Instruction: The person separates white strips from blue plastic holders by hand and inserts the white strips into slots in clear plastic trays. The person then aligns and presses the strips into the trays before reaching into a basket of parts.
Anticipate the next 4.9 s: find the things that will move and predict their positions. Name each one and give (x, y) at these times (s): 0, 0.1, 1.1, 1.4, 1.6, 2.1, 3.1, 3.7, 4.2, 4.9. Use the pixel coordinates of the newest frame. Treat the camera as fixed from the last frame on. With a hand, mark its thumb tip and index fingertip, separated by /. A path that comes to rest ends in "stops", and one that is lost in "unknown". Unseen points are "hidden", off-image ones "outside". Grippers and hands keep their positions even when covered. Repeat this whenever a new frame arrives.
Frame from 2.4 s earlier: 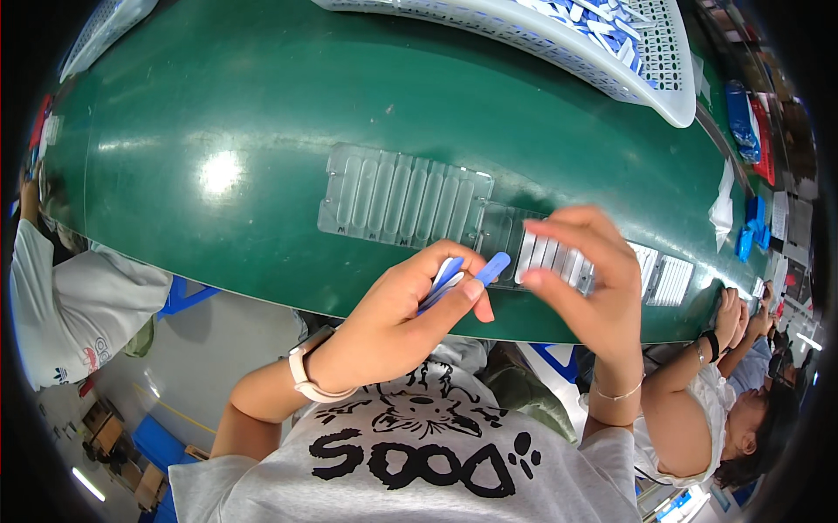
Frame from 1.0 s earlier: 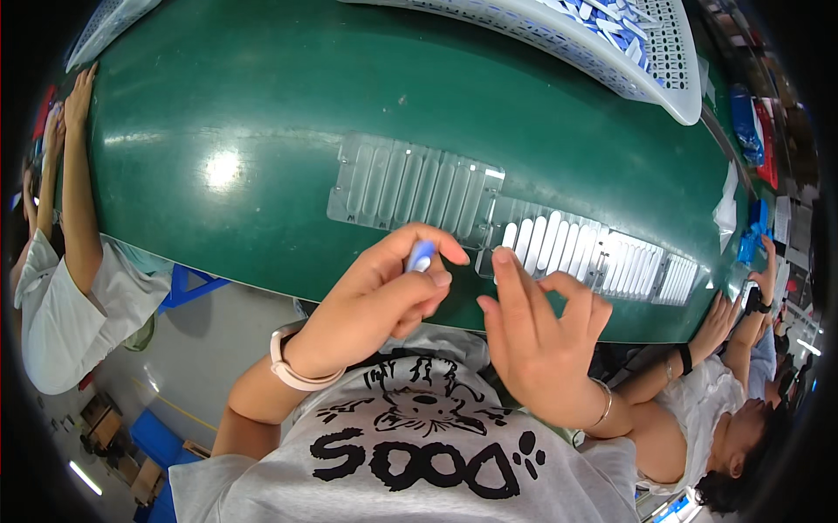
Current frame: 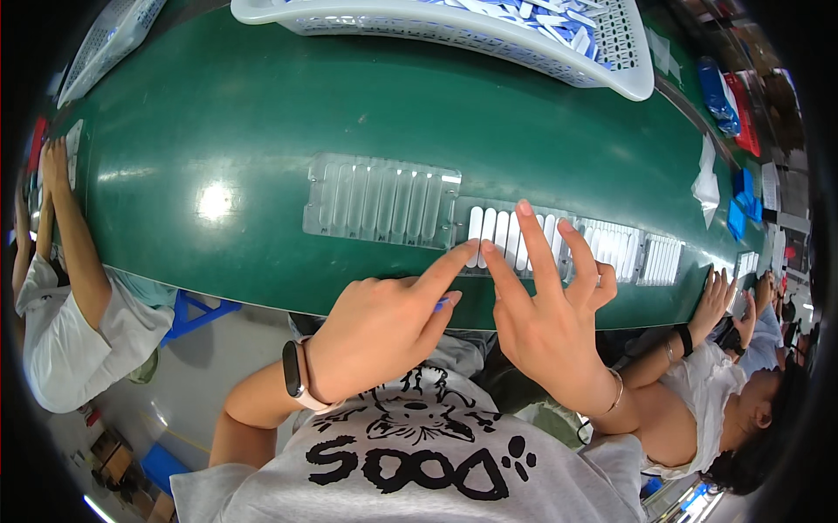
clear slotted plastic tray: (516, 241) (516, 241) (526, 242) (571, 242) (619, 245) (593, 230) stops
clear tray of white strips: (610, 250) (610, 250) (610, 250) (644, 252) (685, 264) (654, 249) stops
clear tray of white strips: (660, 260) (660, 260) (660, 260) (682, 259) (704, 271) (685, 252) stops
bunch of blue and white strips: (440, 305) (434, 304) (294, 233) (291, 263) (378, 274) (346, 250) (291, 222) (321, 215) (331, 228) (319, 253)
blue and white strip: hidden hidden hidden hidden hidden hidden (333, 138) (430, 198) (419, 205) (391, 189)
left hand: (447, 301)/(467, 244) (447, 301)/(464, 245) (340, 224)/(339, 197) (302, 274)/(335, 205) (402, 286)/(413, 211) (363, 266)/(391, 220) (290, 227)/(312, 240) (321, 228)/(352, 215) (331, 242)/(360, 225) (355, 260)/(374, 224)
right hand: (521, 292)/(501, 255) (520, 292)/(500, 255) (488, 282)/(494, 201) (539, 277)/(544, 208) (587, 271)/(598, 211) (452, 237)/(466, 227) (356, 140)/(361, 126) (444, 211)/(471, 201) (439, 249)/(441, 216) (389, 266)/(382, 227)

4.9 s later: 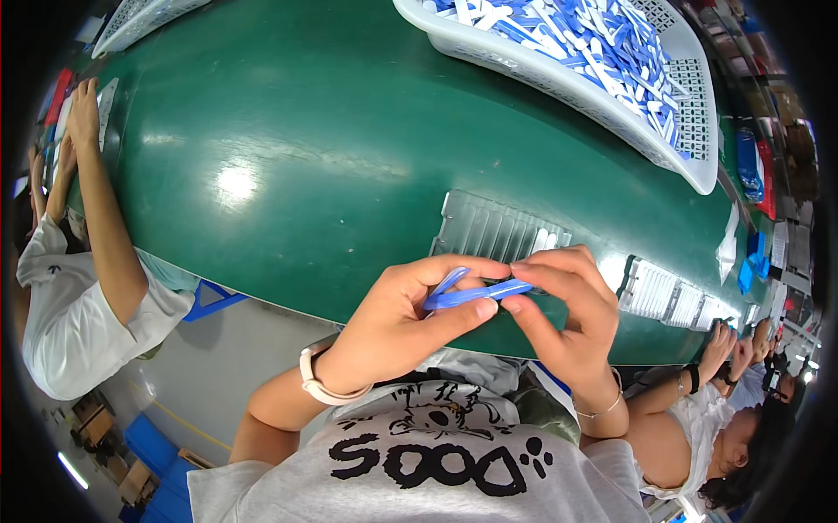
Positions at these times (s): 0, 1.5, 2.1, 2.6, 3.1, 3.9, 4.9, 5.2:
bunch of blue and white strips: (445, 288) (437, 293) (421, 265) (409, 266) hidden hidden (416, 286) (428, 300)
blue and white strip: (479, 293) (526, 242) (535, 244) (542, 245) (531, 253) (527, 260) stops
blue and white strip: hidden (481, 290) (520, 250) stops
blue and white strip: hidden hidden hidden hidden hidden hidden (464, 333) (502, 304)
left hand: (487, 301)/(503, 269) (468, 296)/(469, 250) (409, 220)/(441, 226) (401, 217)/(420, 231) unknown
right hand: (505, 306)/(515, 274) (499, 319)/(497, 290) (524, 279)/(525, 276) (552, 281)/(557, 262) (544, 296)/(535, 277) (519, 304)/(525, 277) (473, 354)/(470, 343) (530, 301)/(517, 280)

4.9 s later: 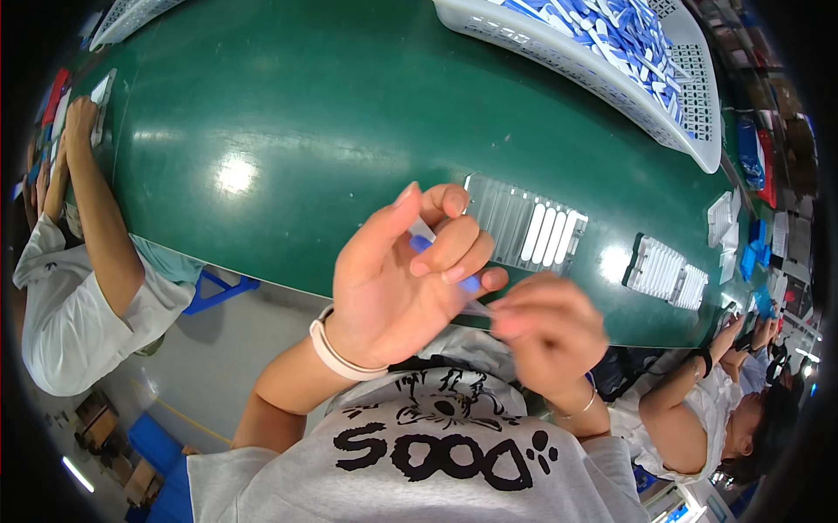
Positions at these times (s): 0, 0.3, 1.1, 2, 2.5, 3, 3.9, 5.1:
bunch of blue and white strips: (435, 256) (444, 275) (427, 237) (473, 310) hidden hidden hidden hidden
blue and white strip: (482, 309) (520, 278) (567, 235) (516, 238) stops
blue and white strip: hidden hidden hidden (506, 308) (530, 259) hidden hidden hidden
blue and white strip: hidden hidden hidden hidden (452, 273) (441, 289) (488, 265) (514, 246)
left hand: (398, 178)/(451, 206) (497, 291)/(485, 294) (466, 257)/(473, 222) (498, 320)/(523, 304) (469, 259)/(504, 263) (432, 270)/(442, 191) (434, 264)/(441, 194) (494, 287)/(510, 252)
right hand: (491, 331)/(488, 319) (548, 275)/(534, 254) (553, 251)/(566, 240) (531, 310)/(523, 290) (560, 248)/(565, 243) (520, 213)/(534, 194) (508, 281)/(518, 280) (531, 257)/(539, 214)

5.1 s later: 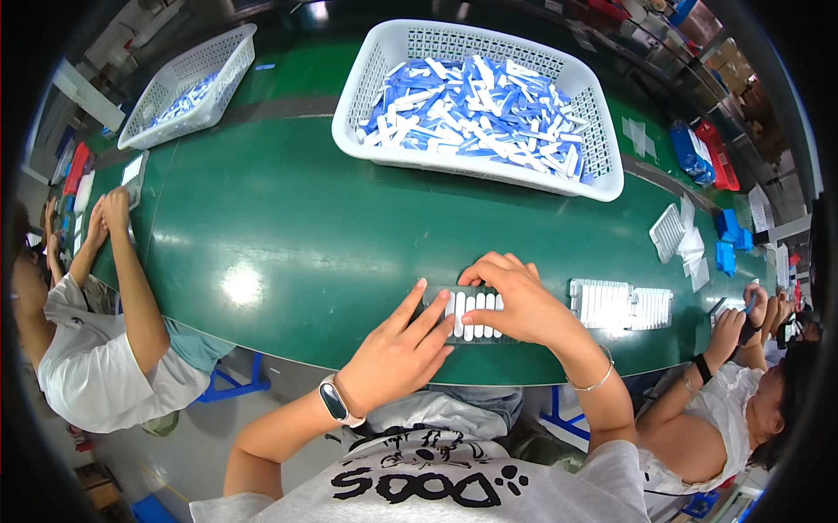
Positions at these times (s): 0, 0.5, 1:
left hand: (444, 350)/(449, 320) (470, 168)/(469, 146) (516, 85)/(483, 53)
right hand: (468, 321)/(469, 286) (487, 312)/(482, 281) (471, 314)/(470, 291)

